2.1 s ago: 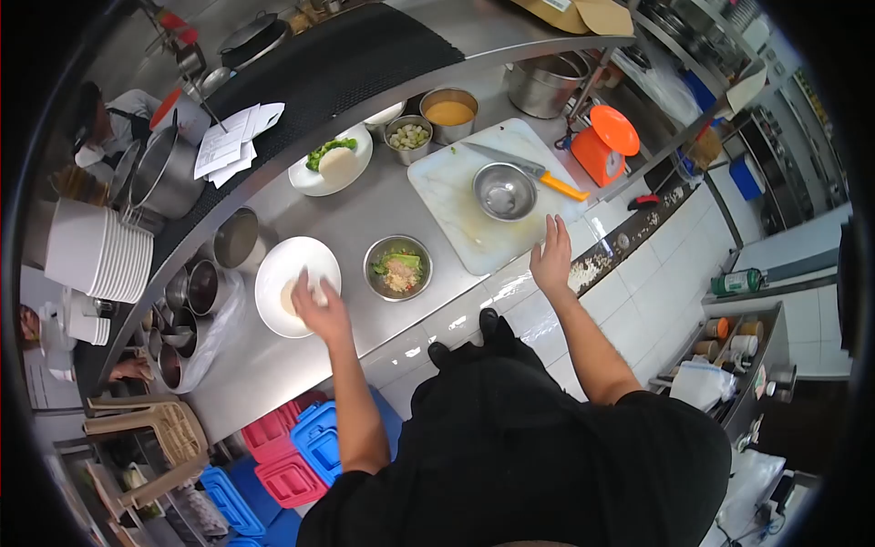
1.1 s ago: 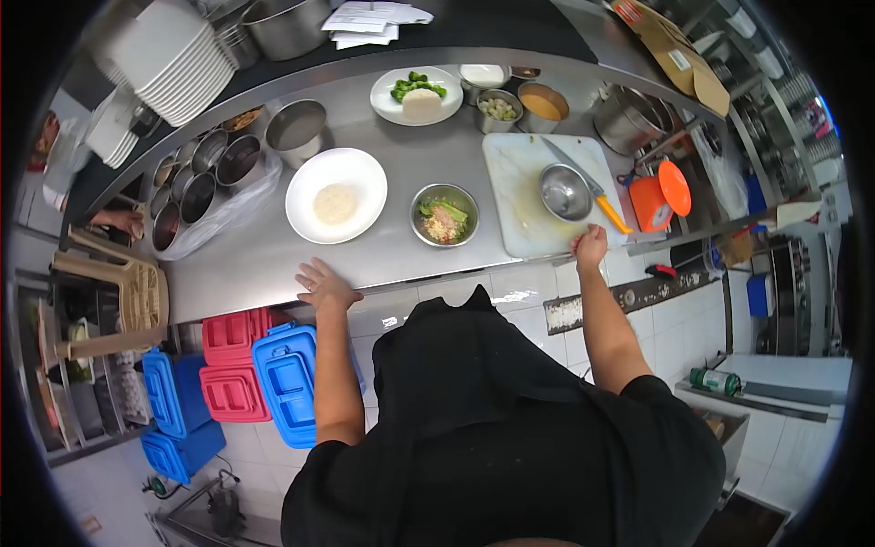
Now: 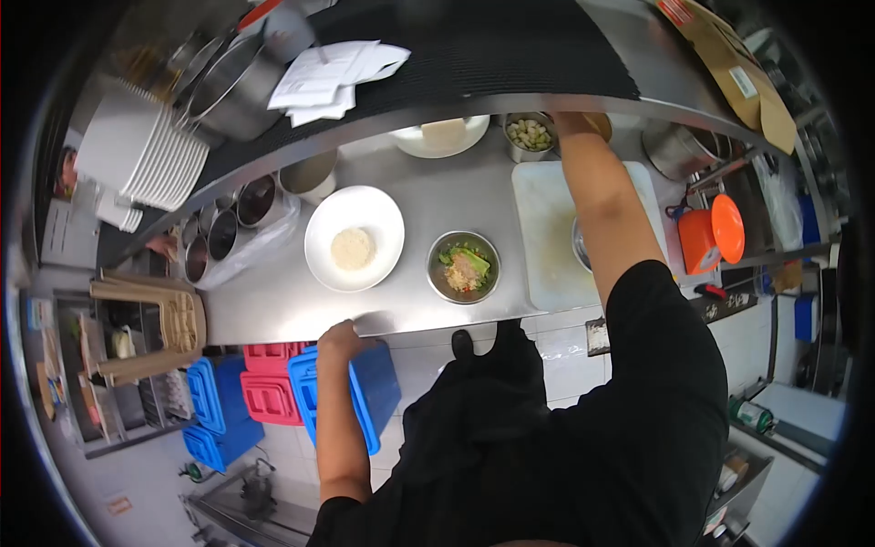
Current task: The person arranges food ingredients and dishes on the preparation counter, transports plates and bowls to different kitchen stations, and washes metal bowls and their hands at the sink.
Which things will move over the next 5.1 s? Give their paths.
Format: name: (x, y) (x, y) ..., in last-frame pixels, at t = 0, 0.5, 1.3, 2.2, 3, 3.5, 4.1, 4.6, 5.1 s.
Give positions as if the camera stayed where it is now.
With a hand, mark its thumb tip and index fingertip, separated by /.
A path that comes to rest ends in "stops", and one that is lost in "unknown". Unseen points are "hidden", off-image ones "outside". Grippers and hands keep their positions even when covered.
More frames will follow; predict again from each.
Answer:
steel cup of diced zucchini: (529, 135) (529, 135) (520, 136) (342, 252) (281, 297) stops
steel cup of green pea pods: hidden hidden (512, 98) (307, 207) (274, 250) stops
steel pot of beaten egg: (599, 126) (599, 126) (599, 126) (599, 126) (599, 126) (599, 126) (574, 127) (538, 116) (388, 201)
small steel bowl of white powder: hidden hidden (644, 131) (613, 118) stops
left hand: (371, 343)/(343, 315) (508, 152)/(496, 142) (521, 113)/(511, 106) (321, 235)/(315, 234) (272, 281)/(272, 275) (272, 284)/(261, 264) (283, 365)/(274, 367) (276, 318)/(275, 313) (270, 323)/(264, 323)
right hand: (544, 67)/(543, 75) (582, 92)/(575, 96) (657, 146)/(652, 150) (636, 156)/(631, 156) (578, 237)/(573, 236) (602, 181)/(598, 181) (583, 138)/(584, 135) (556, 134)/(559, 133) (422, 213)/(428, 212)

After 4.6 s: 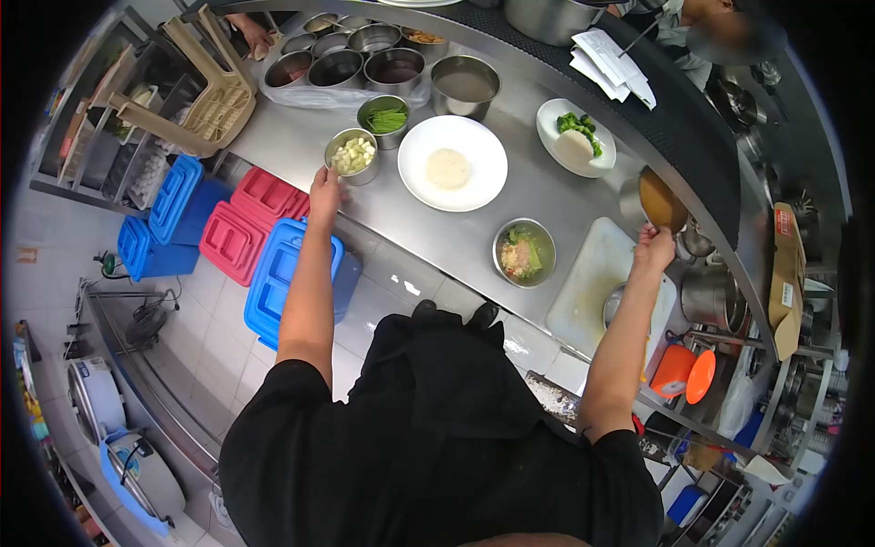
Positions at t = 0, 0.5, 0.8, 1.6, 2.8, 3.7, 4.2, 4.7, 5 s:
steel pot of beaten egg: (659, 201) (536, 162) (438, 170) (287, 135) (321, 124) stops
left hand: (336, 169)/(333, 165) (342, 168)/(330, 163) (384, 165)/(383, 168) (255, 149)/(257, 158) (297, 194)/(285, 200) (343, 202)/(364, 199) (340, 199)/(352, 223) (344, 198)/(359, 222) (345, 198)/(359, 223)
right hand: (661, 222)/(664, 224) (557, 192)/(562, 196) (466, 187)/(471, 191) (447, 204)/(445, 207) (669, 247)/(671, 250) (665, 360)/(673, 367) (637, 350)/(633, 350) (626, 336)/(628, 343) (627, 340)/(628, 345)

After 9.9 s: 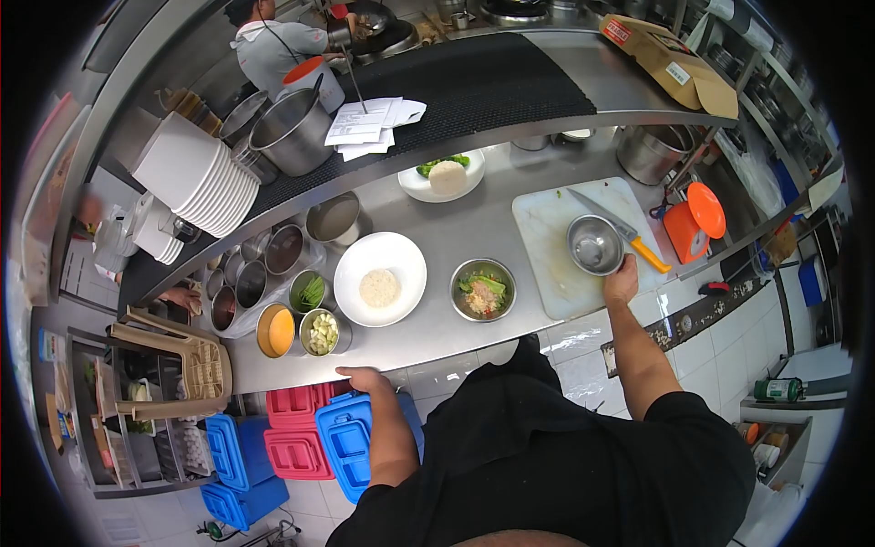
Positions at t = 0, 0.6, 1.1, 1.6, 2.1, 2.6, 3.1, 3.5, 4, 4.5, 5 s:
white plate with rice and broccoli: (443, 174) (443, 174) (443, 174) (443, 174) (443, 174) (443, 174) (443, 174) (443, 174) (446, 183) (520, 178) (618, 333)
deep white plate with rice: (381, 279) (381, 279) (381, 279) (381, 279) (381, 279) (381, 279) (381, 279) (381, 279) (381, 279) (381, 279) (419, 216)
right hand: (616, 257)/(622, 260) (617, 258)/(622, 260) (614, 258)/(621, 260) (614, 258)/(621, 260) (614, 257)/(621, 260) (614, 257)/(621, 260) (651, 236)/(650, 236) (474, 184)/(474, 192) (468, 178)/(463, 184) (564, 197)/(555, 202) (646, 379)/(638, 367)

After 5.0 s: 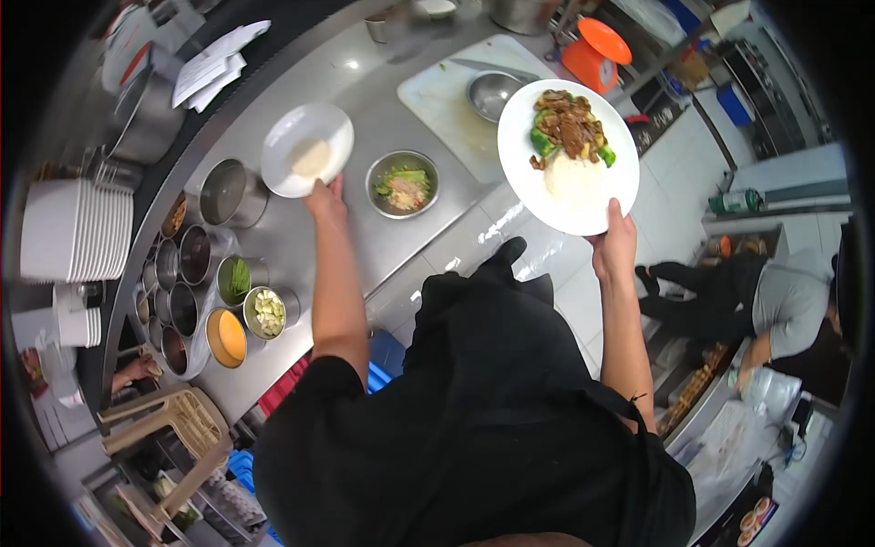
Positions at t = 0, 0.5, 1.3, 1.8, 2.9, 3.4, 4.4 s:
white plate with rice and broccoli: (567, 156) (652, 326) (705, 418) (713, 412) (712, 405) stops
deep white plate with rice: (308, 149) (287, 117) stops
steel bowl of mixed vegetables and meat: (402, 185) (402, 185) (402, 185) (402, 185) (388, 134) (356, 53) (357, 55)
left hand: (318, 176)/(309, 169) (316, 167)/(329, 168) (430, 201)/(433, 201) (379, 226)/(380, 225) (377, 147)/(376, 152) (357, 60)/(359, 65) (322, 112)/(334, 110)
right hand: (615, 201)/(600, 193) (638, 368)/(633, 358) (689, 427)/(688, 422) (699, 422)/(700, 413) (603, 266)/(602, 274) (595, 232)/(593, 239) (602, 254)/(599, 261)

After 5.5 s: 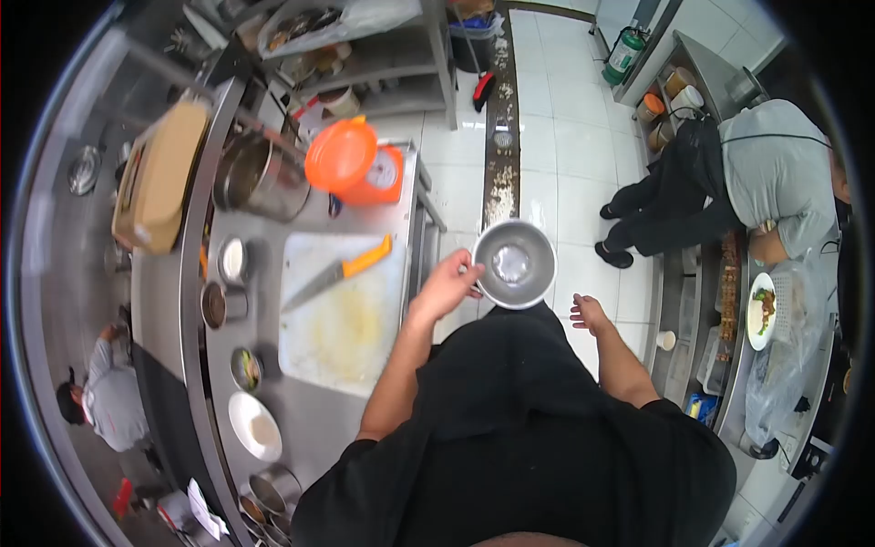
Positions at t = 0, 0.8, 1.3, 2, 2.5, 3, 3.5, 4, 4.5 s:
empty steel bowl: (514, 264) (505, 104) (614, 130) (591, 25) (595, 5) outside outside outside outside
left hand: (481, 267)/(476, 272) (479, 99)/(477, 104) (477, 11)/(477, 18) (489, 54)/(487, 61) outside/(504, 1) outside outside outside outside
right hand: (575, 294)/(572, 303) (514, 81)/(505, 97) (618, 135)/(616, 139) (599, 22)/(600, 30) (603, 3)/(601, 10) outside outside outside outside

